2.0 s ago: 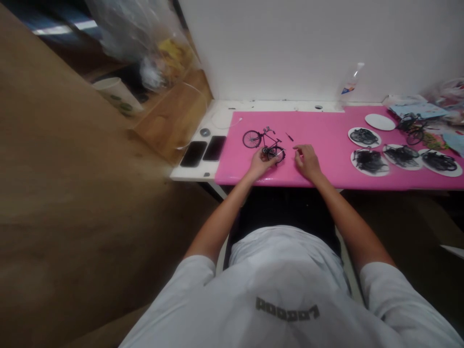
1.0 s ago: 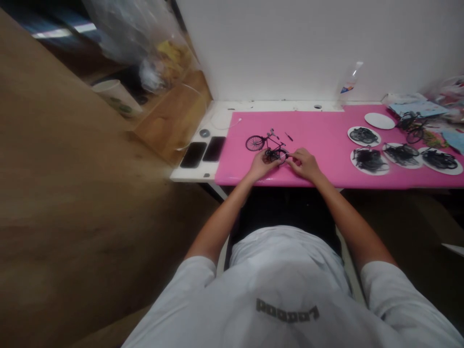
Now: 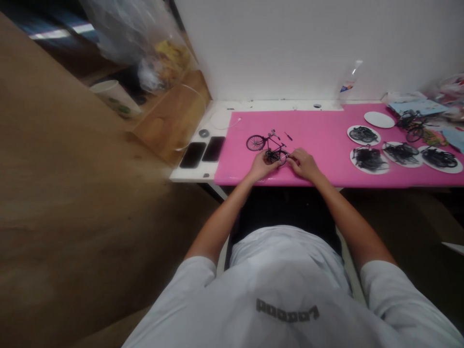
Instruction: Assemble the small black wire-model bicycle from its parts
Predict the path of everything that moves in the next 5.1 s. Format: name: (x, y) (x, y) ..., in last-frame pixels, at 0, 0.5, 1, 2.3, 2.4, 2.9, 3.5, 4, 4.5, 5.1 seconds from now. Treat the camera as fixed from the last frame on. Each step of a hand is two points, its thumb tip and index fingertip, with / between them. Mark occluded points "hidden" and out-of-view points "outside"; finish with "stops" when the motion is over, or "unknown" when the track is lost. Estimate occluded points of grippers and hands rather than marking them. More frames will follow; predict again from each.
small black model bicycle: (268, 147) (267, 147) (265, 145) (258, 144) (258, 144) (258, 144) stops
left hand: (284, 162)/(276, 156) (284, 162)/(275, 157) (281, 160)/(274, 154) (274, 153)/(268, 150) (274, 152)/(268, 150) (274, 153)/(268, 151) (275, 153)/(268, 151) (275, 153)/(268, 151) (276, 154)/(269, 151) (279, 156)/(271, 152)
right hand: (287, 159)/(288, 163) (287, 160)/(289, 163) (295, 156)/(288, 155) (290, 150)/(288, 150) (291, 150)/(289, 149) (289, 154)/(288, 152) (288, 154)/(288, 152) (288, 155)/(288, 152) stops

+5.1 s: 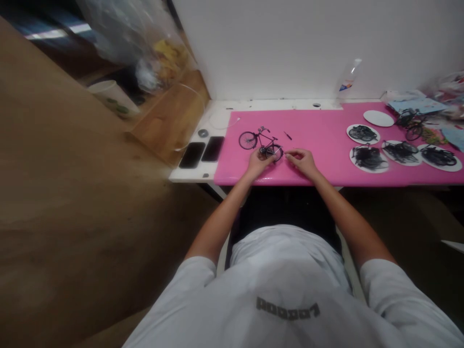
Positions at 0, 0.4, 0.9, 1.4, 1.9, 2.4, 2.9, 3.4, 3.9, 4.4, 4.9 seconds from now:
right hand: (285, 156)/(284, 153) (284, 157)/(282, 153) (283, 158)/(283, 156) (286, 153)/(287, 154) (284, 161)/(284, 158) (283, 163)/(280, 161) (281, 163)/(279, 161) (280, 162)/(279, 162) (282, 160)/(281, 159) stops

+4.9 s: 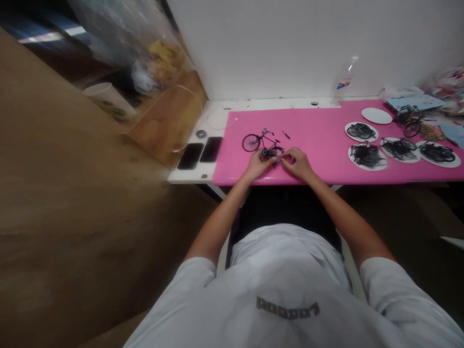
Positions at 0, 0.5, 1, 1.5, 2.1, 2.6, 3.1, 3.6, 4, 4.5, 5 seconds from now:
small black model bicycle: (263, 146) (253, 144) (253, 144) (254, 144) (255, 144) (256, 143) (263, 138) (262, 136) stops
left hand: (280, 158)/(272, 154) (269, 149)/(262, 148) (269, 150)/(263, 148) (270, 150)/(263, 149) (271, 150)/(264, 148) (273, 149)/(269, 147) (285, 147)/(281, 148) stops
right hand: (282, 159)/(280, 158) (292, 158)/(289, 156) (293, 157)/(290, 160) (293, 156)/(293, 158) (295, 154)/(294, 155) (293, 150)/(293, 151) (287, 148)/(286, 148) stops

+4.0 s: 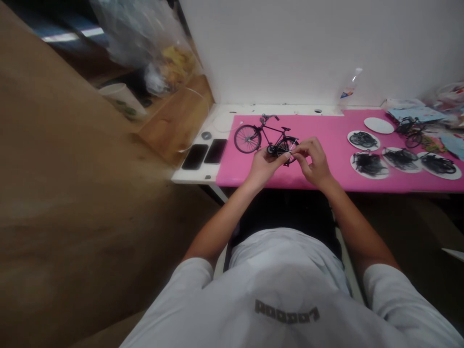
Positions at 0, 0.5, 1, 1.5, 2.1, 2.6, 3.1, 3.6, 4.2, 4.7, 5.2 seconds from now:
left hand: (292, 154)/(285, 151) (293, 154)/(285, 151) (291, 153)/(285, 151) (292, 155)/(284, 155) (291, 154)/(284, 154) (290, 155)/(284, 154) (291, 155)/(284, 154) (291, 155)/(282, 154) (291, 155)/(282, 154) (290, 155)/(281, 153) (276, 150)/(272, 149)

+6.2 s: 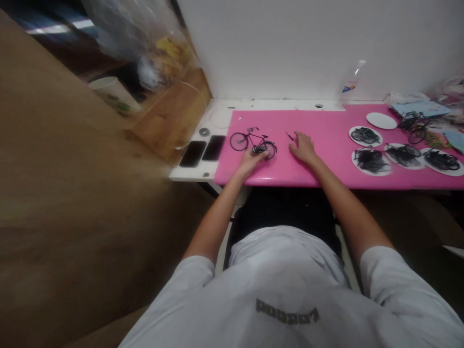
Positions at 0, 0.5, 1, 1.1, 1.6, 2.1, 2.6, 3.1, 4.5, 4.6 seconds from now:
small black model bicycle: (253, 144) (254, 144) (256, 144) (256, 144) (260, 146) stops
small black screwdriver: (289, 135) (288, 136) (291, 143) (291, 146) (295, 153) (291, 158) (289, 159) stops
right hand: (291, 144)/(294, 135) (291, 136)/(291, 140) (291, 144)/(290, 144) (291, 147)/(290, 148) (290, 153)/(286, 153) (286, 158)/(282, 158) (286, 158)/(281, 159) (285, 160)/(280, 158) stops

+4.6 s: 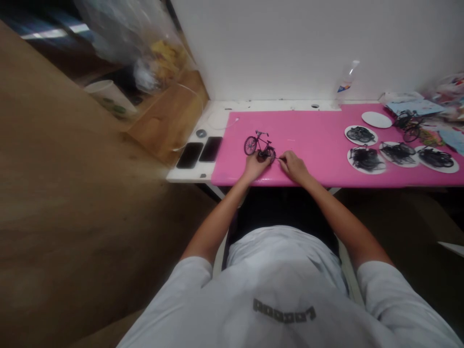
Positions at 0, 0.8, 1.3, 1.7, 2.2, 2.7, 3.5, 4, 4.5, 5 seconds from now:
small black model bicycle: (260, 147) (261, 147) (262, 146) (262, 147) (263, 147) (261, 147) (263, 148) (270, 149) (280, 142) (279, 142)
small black screwdriver: (282, 158) (282, 159) (282, 161) (282, 159) (284, 160) (283, 159) (295, 148) (298, 147) (306, 144) (307, 144)
left hand: (270, 158)/(266, 157) (270, 158)/(266, 158) (272, 159)/(267, 159) (272, 158)/(267, 157) (274, 159)/(269, 158) (271, 158)/(267, 158) (275, 159)/(272, 154) (279, 165)/(276, 157) (231, 151)/(228, 147) (227, 150)/(224, 147)
right hand: (280, 161)/(280, 160) (280, 161)/(281, 162) (280, 161)/(282, 164) (279, 161)/(280, 160) (280, 160)/(282, 163) (279, 162)/(281, 159) (294, 147)/(293, 155) (285, 152)/(296, 155) (292, 147)/(303, 151) (292, 147)/(303, 151)

